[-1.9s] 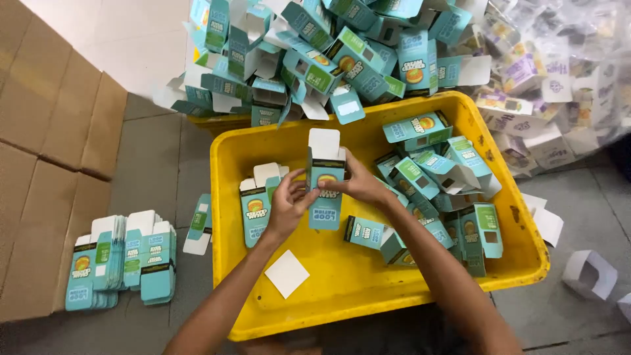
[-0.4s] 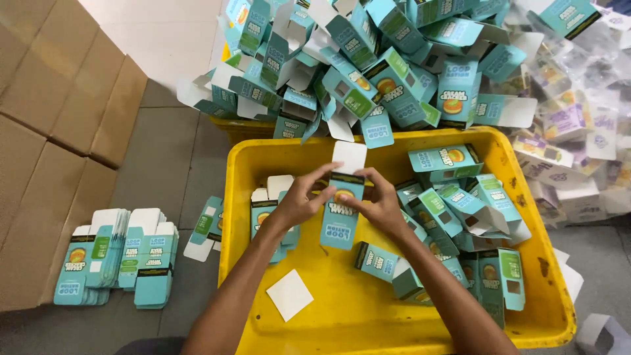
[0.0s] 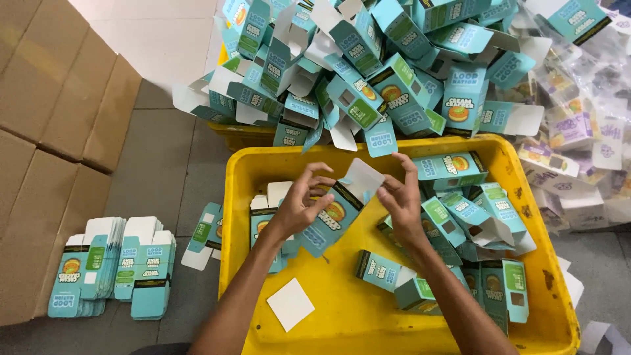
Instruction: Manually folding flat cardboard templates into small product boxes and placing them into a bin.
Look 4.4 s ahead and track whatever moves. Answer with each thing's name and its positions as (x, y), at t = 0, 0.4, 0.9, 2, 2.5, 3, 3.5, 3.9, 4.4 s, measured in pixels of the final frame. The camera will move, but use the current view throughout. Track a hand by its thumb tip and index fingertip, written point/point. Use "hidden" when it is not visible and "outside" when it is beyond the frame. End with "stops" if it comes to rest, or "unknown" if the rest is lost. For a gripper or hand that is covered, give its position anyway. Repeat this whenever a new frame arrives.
teal cream cracker box: (333, 215) (345, 217) (346, 216) (342, 206) (343, 206) (346, 207) (344, 208) (348, 208) (369, 179)
teal cream cracker box: (265, 223) (265, 223) (265, 223) (265, 223) (265, 223) (265, 223) (265, 223) (265, 223) (283, 227)
left hand: (332, 196)/(335, 171) (341, 205)/(347, 183) (339, 205)/(338, 172) (339, 207)/(345, 180) (344, 207)/(350, 178) (346, 214)/(355, 188) (340, 202)/(344, 182) (336, 190)/(337, 170) (272, 164)/(277, 162)
right hand: (375, 189)/(384, 158) (369, 197)/(365, 172) (360, 208)/(354, 196) (370, 198)/(360, 180) (366, 205)/(361, 187) (362, 205)/(359, 192) (355, 206)/(359, 184) (361, 205)/(363, 186) (280, 244)/(303, 230)

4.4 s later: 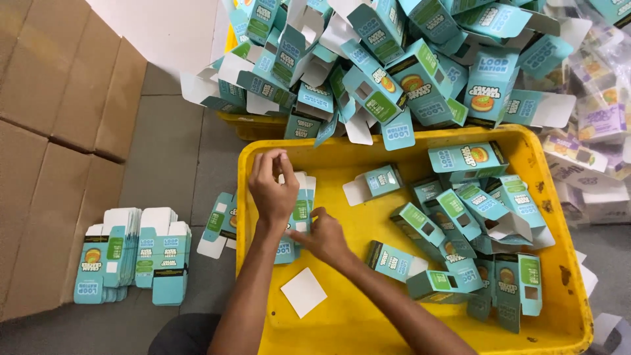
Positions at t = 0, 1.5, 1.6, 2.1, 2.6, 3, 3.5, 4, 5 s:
teal cream cracker box: (294, 217) (348, 203) (347, 202) (349, 206) (363, 200) (368, 207) (367, 226) (363, 226) (358, 226)
left hand: (282, 155)/(287, 152) (365, 208)/(374, 170) (355, 211)/(370, 176) (375, 211)/(337, 206) (374, 210)/(350, 165) (366, 211)/(357, 156) (367, 226)/(363, 189) (369, 224)/(362, 175) (367, 225)/(372, 177)
right hand: (291, 234)/(313, 219) (361, 206)/(358, 195) (358, 209)/(358, 190) (359, 209)/(365, 202) (382, 193)/(404, 167) (382, 200)/(384, 170) (381, 210)/(397, 156) (376, 205)/(370, 187) (386, 201)/(374, 184)

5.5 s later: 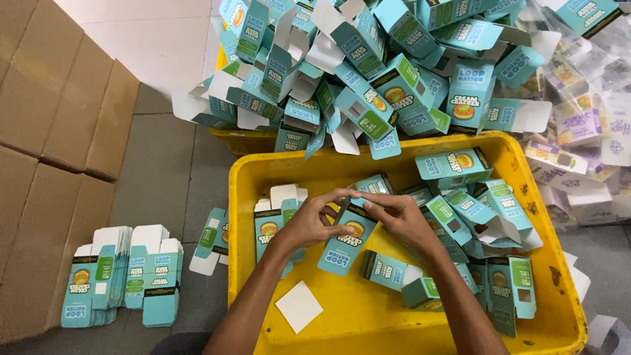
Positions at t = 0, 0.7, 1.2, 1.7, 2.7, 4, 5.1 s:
teal cream cracker box: (348, 234) (347, 233) (344, 234) (352, 236) (338, 202) (352, 214) (405, 191)
left hand: (355, 231)/(359, 190) (353, 229)/(357, 191) (354, 233)/(355, 191) (359, 247)/(361, 198) (351, 216)/(334, 178) (352, 206)/(347, 169) (303, 205)/(261, 185)
right hand: (369, 209)/(358, 194) (369, 210)/(357, 194) (356, 216)/(347, 186) (354, 223)/(353, 177) (350, 207)/(342, 186) (363, 192)/(366, 174) (364, 196)/(378, 177)

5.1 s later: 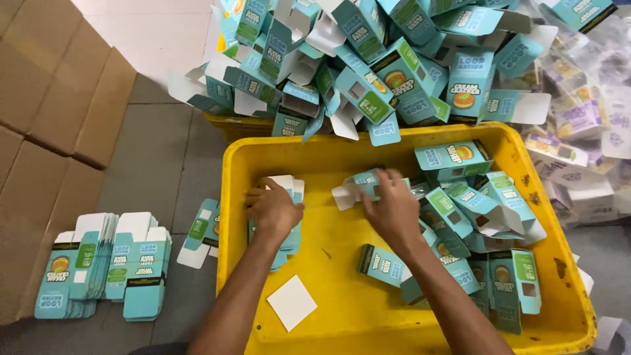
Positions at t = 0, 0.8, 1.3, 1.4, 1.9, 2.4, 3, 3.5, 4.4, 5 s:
teal cream cracker box: (287, 225) (285, 226) (289, 207) (301, 209) (333, 207) (346, 200) (348, 218) (348, 227) (343, 254) (340, 246)
left hand: (300, 203)/(259, 182) (293, 206)/(261, 173) (300, 200)/(267, 170) (326, 200)/(281, 168) (333, 198)/(314, 159) (339, 180)/(323, 159) (345, 184)/(336, 169) (350, 188)/(335, 160) (342, 197)/(352, 186) (342, 196)/(344, 191)
right hand: (362, 192)/(376, 174) (346, 208)/(354, 186) (323, 227)/(332, 192) (313, 222)/(326, 192) (327, 215)/(331, 200) (322, 219)/(354, 170) (359, 177)/(363, 165) (347, 198)/(354, 192) (346, 208)/(358, 212) (347, 198)/(364, 178)

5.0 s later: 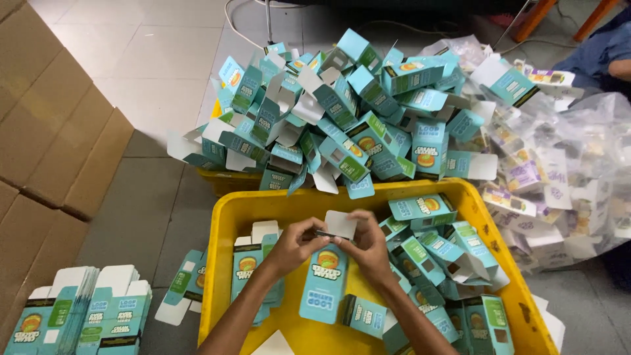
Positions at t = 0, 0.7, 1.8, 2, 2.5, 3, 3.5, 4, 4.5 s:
teal cream cracker box: (326, 271) (324, 265) (321, 258) (320, 257) (317, 270) (319, 271) (314, 275) (318, 259) (322, 262)
left hand: (327, 241)/(329, 237) (337, 245)/(328, 214) (336, 239)/(329, 242) (336, 258)/(330, 238) (338, 264)/(325, 240) (340, 269)/(328, 235) (337, 259)/(331, 236) (329, 231)/(323, 227) (335, 240)/(322, 206)
right hand: (332, 242)/(346, 224) (345, 245)/(340, 231) (340, 239)/(333, 221) (336, 246)/(331, 229) (338, 239)/(329, 229) (339, 242)/(329, 226) (339, 247)/(327, 229) (333, 245)/(338, 212) (337, 241)/(335, 225)

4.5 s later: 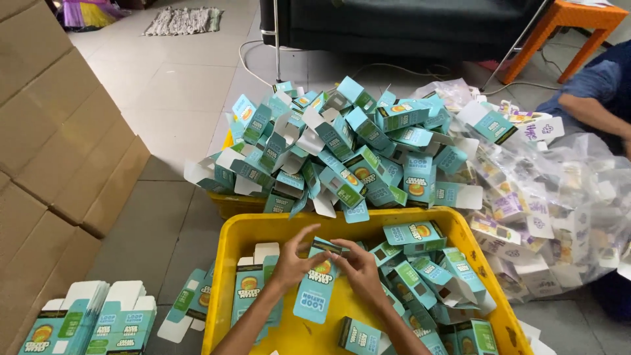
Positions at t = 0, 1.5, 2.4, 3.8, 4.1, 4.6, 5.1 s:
teal cream cracker box: (319, 279) (388, 275) stops
teal cream cracker box: (251, 287) (251, 287) (263, 292) (296, 259) (301, 251) (324, 241) (316, 244)
left hand: (332, 257)/(321, 225) (261, 274)/(257, 255) (271, 244)/(264, 249) (311, 232)/(322, 245) (326, 254)/(304, 251) (319, 250)/(312, 211) (323, 255)/(323, 219)
right hand: (333, 258)/(332, 243) (326, 292)/(327, 279) (288, 294)/(293, 286) (299, 260)/(305, 238) (307, 255)/(319, 228) (334, 238)/(351, 209) (331, 251)/(338, 242)

